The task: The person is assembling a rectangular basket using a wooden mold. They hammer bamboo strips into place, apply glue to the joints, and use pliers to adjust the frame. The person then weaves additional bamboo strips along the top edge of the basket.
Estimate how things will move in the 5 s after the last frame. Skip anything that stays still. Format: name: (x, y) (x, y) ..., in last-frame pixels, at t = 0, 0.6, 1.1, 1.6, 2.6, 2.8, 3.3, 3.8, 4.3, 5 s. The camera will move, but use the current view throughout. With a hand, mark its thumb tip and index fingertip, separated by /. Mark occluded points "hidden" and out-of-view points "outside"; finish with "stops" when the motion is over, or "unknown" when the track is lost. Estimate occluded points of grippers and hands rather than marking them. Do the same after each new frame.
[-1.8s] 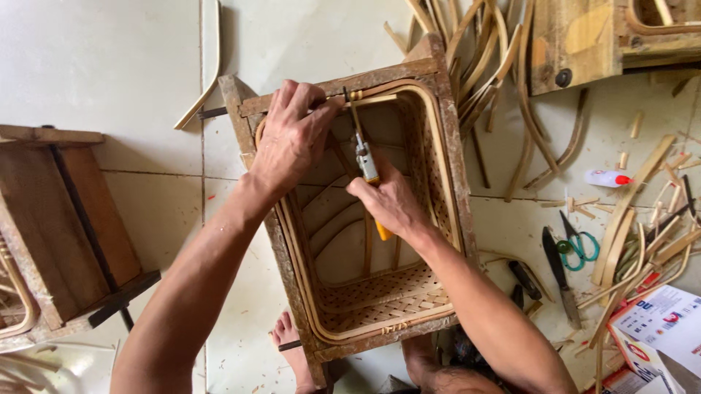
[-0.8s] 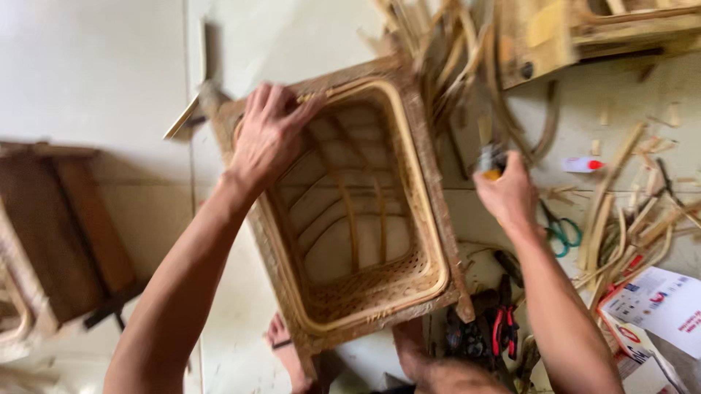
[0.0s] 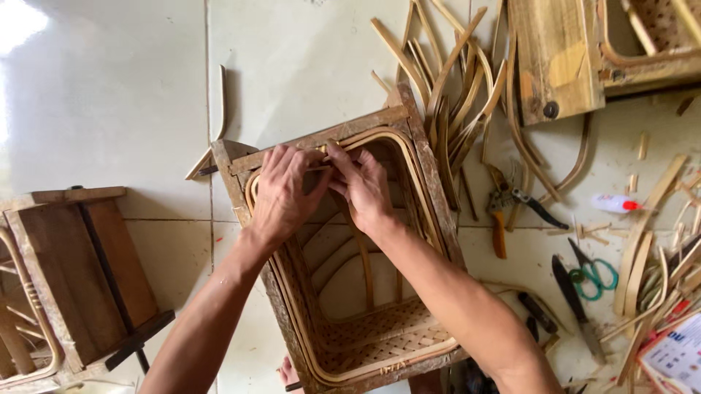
long bent bamboo rim strip: (383, 366) (405, 348) (392, 347) (404, 345) (386, 342) (385, 340) (385, 346) (387, 350) (384, 356) (387, 366)
short flat bamboo piece: (324, 161) (368, 158) (359, 156) (358, 157) (354, 146) (354, 146) (353, 150) (347, 151) (353, 147) (357, 149)
left hand: (327, 168)/(319, 151) (330, 175)/(331, 163) (328, 176)/(329, 165) (326, 182)/(329, 167) (331, 176)/(330, 163) (333, 177)/(329, 163) (331, 176)/(328, 165) (330, 174)/(329, 161) (325, 175)/(329, 161) (327, 183)/(337, 174)
right hand: (337, 152)/(336, 158) (361, 156)/(356, 157) (353, 157)/(344, 167) (348, 152)/(342, 157) (343, 146)/(342, 155) (345, 144)/(341, 154) (360, 136)/(353, 148) (359, 134)/(351, 144) (340, 149)/(337, 159) (306, 245)/(306, 241)

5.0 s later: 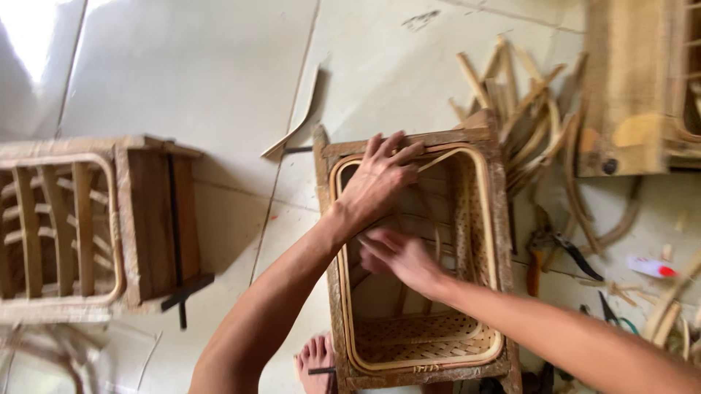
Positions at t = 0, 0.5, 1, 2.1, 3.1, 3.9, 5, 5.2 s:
wooden mold with woven basket: (418, 257) (405, 271) (404, 264) (418, 260) (432, 268) (409, 258) (426, 257) (426, 257)
long bent bamboo rim strip: (427, 362) (424, 377) (443, 369) (458, 371) (473, 377) (432, 350) (445, 345) (448, 341)
short flat bamboo piece: (435, 162) (410, 177) (407, 174) (416, 173) (428, 165) (394, 160) (377, 100) (277, 159)
left hand: (400, 185)/(410, 180) (389, 194)/(394, 183) (390, 195)/(386, 191) (390, 191)/(389, 188) (397, 176)/(399, 161) (374, 174)/(368, 171) (360, 133)/(361, 129) (275, 196)/(267, 205)
right hand: (370, 237)/(366, 234) (320, 182)/(353, 162) (316, 191)/(352, 166) (454, 148)/(438, 167) (609, 187)/(607, 190) (529, 201)/(523, 191) (468, 198)/(469, 176) (470, 193)/(470, 171)

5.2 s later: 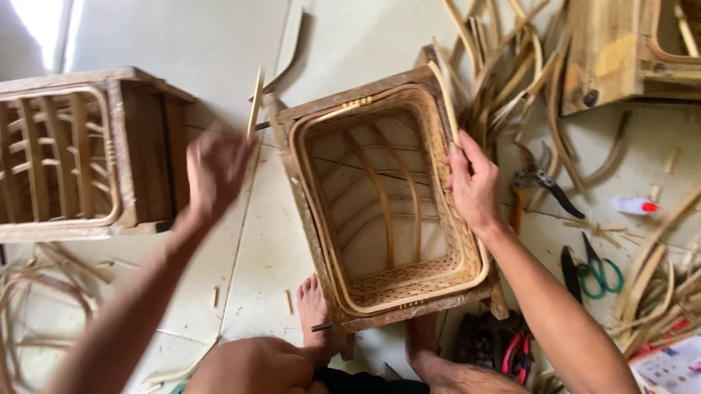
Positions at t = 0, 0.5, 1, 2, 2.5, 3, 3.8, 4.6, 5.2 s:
wooden mold with woven basket: (386, 199) (386, 199) (392, 192) (409, 184) (397, 183) (397, 181) (409, 184) (400, 197) (394, 202)
long bent bamboo rim strip: (416, 298) (405, 288) (410, 293) (415, 295) (409, 296) (416, 293) (415, 292) (410, 297) (405, 307)
short flat bamboo piece: (255, 103) (255, 216) (274, 216) stops
left hand: (253, 142)/(246, 151) (254, 226)/(244, 223) (363, 335)/(346, 305) (368, 326)/(350, 307) (448, 322)/(463, 278) (410, 170)/(437, 154) (405, 97)/(405, 93) (397, 107)/(412, 96) (396, 95)/(404, 89)
right hand: (451, 151)/(454, 130) (432, 150)/(433, 129) (429, 151)/(430, 132) (432, 156)/(433, 136) (449, 162)/(455, 140) (445, 162)/(449, 136) (439, 169)/(482, 125) (424, 105)/(451, 70) (449, 99)/(426, 100)

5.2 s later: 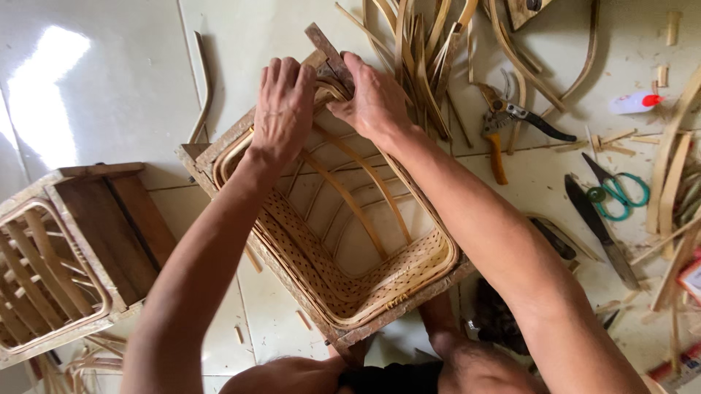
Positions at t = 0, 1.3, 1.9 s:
wooden mold with woven basket: (334, 202) (327, 192) (329, 187)
long bent bamboo rim strip: (396, 295) (404, 279) (403, 276)
left hand: (304, 84)/(307, 73) (299, 76)/(301, 90) (298, 82)/(299, 96)
right hand: (355, 62)/(343, 69) (324, 107)/(340, 58) (330, 116)/(349, 63)

